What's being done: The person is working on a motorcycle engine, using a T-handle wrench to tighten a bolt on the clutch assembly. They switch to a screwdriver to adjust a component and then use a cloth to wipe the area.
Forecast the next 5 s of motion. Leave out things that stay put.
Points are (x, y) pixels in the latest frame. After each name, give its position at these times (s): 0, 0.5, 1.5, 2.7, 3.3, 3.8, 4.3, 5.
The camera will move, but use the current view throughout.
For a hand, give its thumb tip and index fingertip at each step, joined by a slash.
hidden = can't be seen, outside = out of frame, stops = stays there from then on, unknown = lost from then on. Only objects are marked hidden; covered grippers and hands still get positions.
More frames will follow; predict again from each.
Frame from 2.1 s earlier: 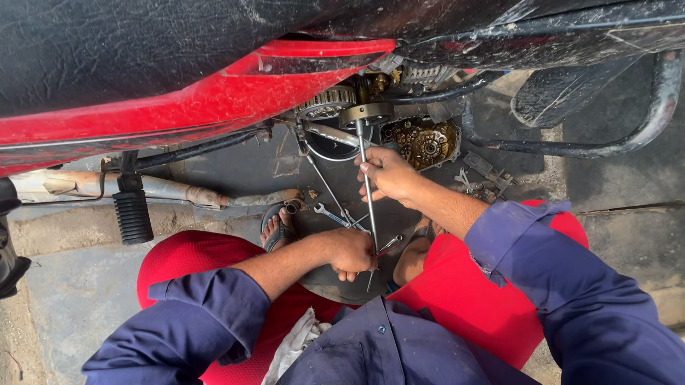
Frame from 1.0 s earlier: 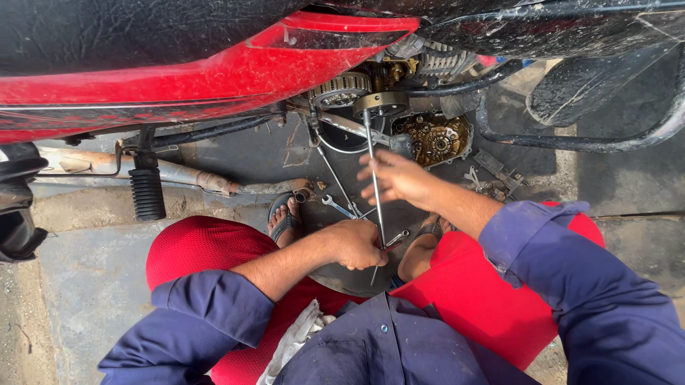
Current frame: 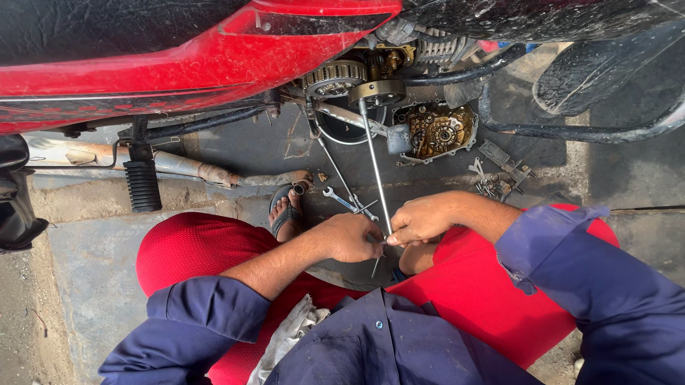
steel T-handle wrench: (376, 171) (366, 171) (366, 169) (359, 160) (358, 155) (360, 155) (361, 155) (366, 157)
left hand: (381, 256)/(379, 244) (364, 247)/(356, 238) (379, 239)/(369, 220) (374, 203)/(367, 220) (374, 213)/(366, 213) (371, 213)/(368, 209) (375, 213)/(372, 213) (388, 210)/(374, 220)
right hand: (391, 244)/(411, 247) (371, 242)/(387, 245) (373, 226)/(379, 213) (371, 167)/(368, 157) outside outside unknown

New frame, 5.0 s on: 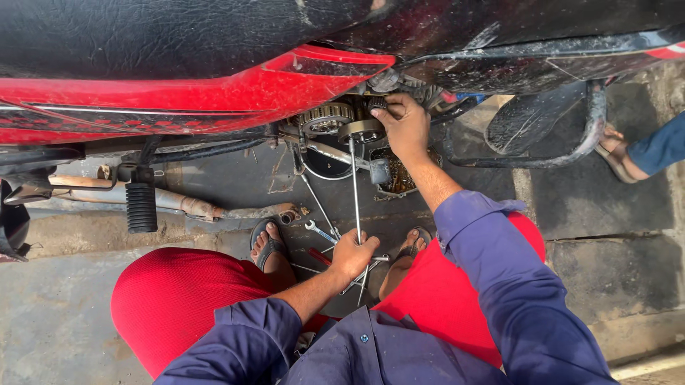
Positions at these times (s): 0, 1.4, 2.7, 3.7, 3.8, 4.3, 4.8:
small black gear: (377, 104) (361, 102) stops
left hand: (376, 240)/(364, 249) (373, 240)/(364, 249) (353, 230)/(361, 234) (371, 227)/(375, 242) (370, 225)/(375, 238) (374, 225)/(382, 231) (361, 204)/(366, 211)
right hand: (372, 107)/(383, 95) (357, 101)/(366, 100) (350, 211)/(346, 231) (366, 210)/(359, 229) (366, 210)/(360, 228) (366, 211)/(362, 229) (367, 212)/(358, 219)

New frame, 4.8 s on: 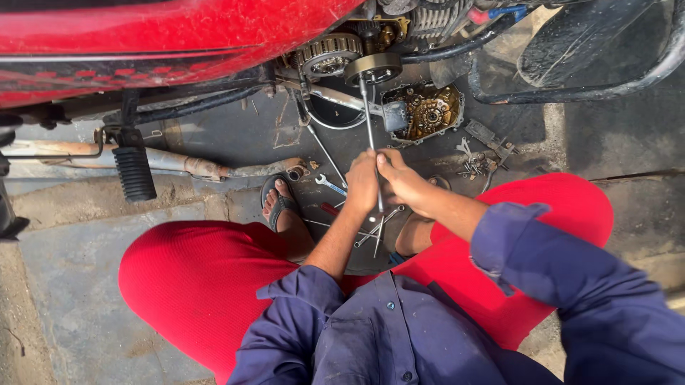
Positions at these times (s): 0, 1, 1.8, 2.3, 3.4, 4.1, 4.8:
steel T-handle wrench: (371, 143) (379, 147) (380, 144) (376, 141) (376, 143) (388, 141) (400, 140)
left hand: (375, 152)/(381, 160) (380, 117)/(372, 112) (386, 113)/(370, 102) (414, 195)/(367, 192) (386, 215)/(378, 188) (394, 230)/(386, 241) (412, 215)/(397, 217)
right hand: (381, 161)/(371, 168) (384, 202)/(383, 209) (388, 200)/(385, 211) (390, 219)/(390, 220) (391, 207)/(405, 214) (396, 188)/(405, 191) (402, 183)/(409, 198)

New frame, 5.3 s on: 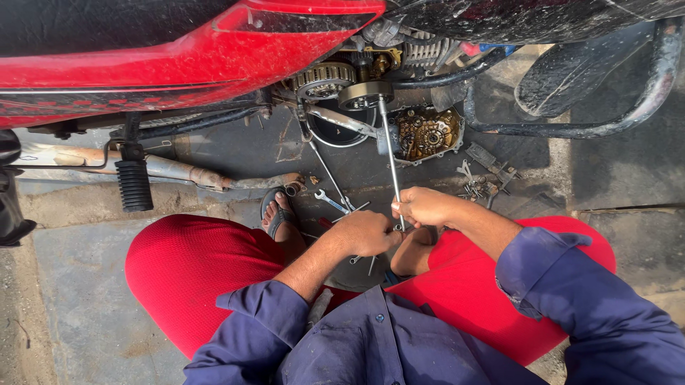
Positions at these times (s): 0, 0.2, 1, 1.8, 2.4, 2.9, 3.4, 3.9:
steel T-handle wrench: (392, 161) (387, 159) (388, 151) (387, 163) (383, 163) (383, 164) (381, 164) (373, 166)
left hand: (403, 238)/(385, 242) (401, 236)/(380, 244) (408, 246)/(399, 230) (390, 245)/(385, 233) (395, 238)/(391, 232) (385, 204)/(381, 201) (363, 151)/(359, 142) (364, 83)/(364, 72)
right hand: (394, 205)/(400, 218) (386, 202)/(389, 214) (409, 228)/(403, 227) (400, 236)/(405, 243) (401, 242)/(405, 243) (387, 232)/(392, 230) (377, 215)/(378, 223) (369, 203)/(372, 214)

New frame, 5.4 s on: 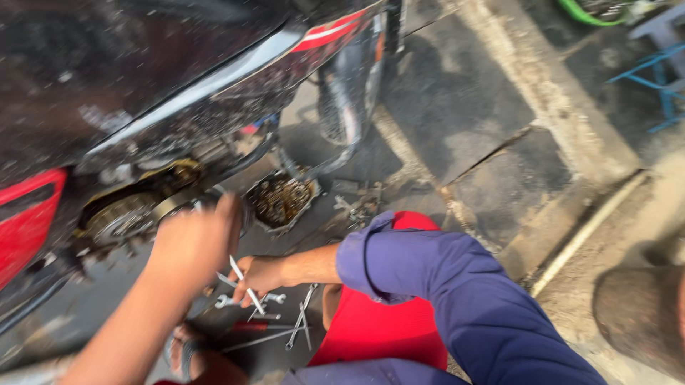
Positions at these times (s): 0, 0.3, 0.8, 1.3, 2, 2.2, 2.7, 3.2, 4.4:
steel T-handle wrench: (241, 278) (235, 255) (239, 250) (243, 248) (245, 250) (247, 249) (253, 246) (251, 247) (246, 256)
small black gear: (243, 215) (191, 312) hidden hidden hidden hidden (280, 282) stops
left hand: (225, 227)/(217, 219) (204, 310)/(194, 307) (255, 293)/(251, 284) (218, 229)/(219, 230) (222, 220)/(229, 215) (216, 216)/(221, 210) (220, 213)/(225, 206) (214, 209)/(218, 201) (203, 201)/(213, 208)
right hand: (234, 291)/(228, 283) (238, 284)/(238, 282) (248, 275)/(245, 274) (256, 274)/(255, 274) (245, 263)/(250, 276) (253, 269)/(257, 272) (251, 262)/(256, 265) (246, 263)/(250, 266) (249, 269)/(245, 264)

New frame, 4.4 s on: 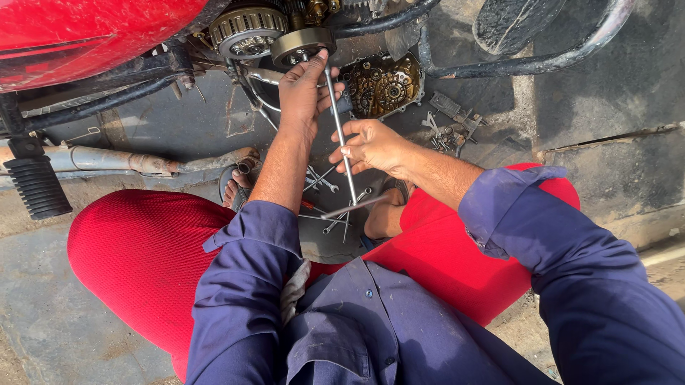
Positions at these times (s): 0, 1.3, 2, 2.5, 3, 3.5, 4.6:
steel T-handle wrench: (340, 134) (311, 134) (308, 134) (314, 132) (318, 132) (314, 133) (319, 139)
left hand: (322, 54)/(325, 67) (293, 70)/(300, 70) (305, 69)/(309, 81) (306, 71)/(310, 74) (306, 68)/(311, 73) (301, 62)/(309, 70) (298, 60)/(308, 67)
right hand: (340, 148)/(334, 141) (307, 143)/(297, 138) (309, 149)/(302, 148) (310, 152)/(311, 153) (311, 155)/(314, 153) (311, 145)/(309, 156) (314, 154)/(316, 154)

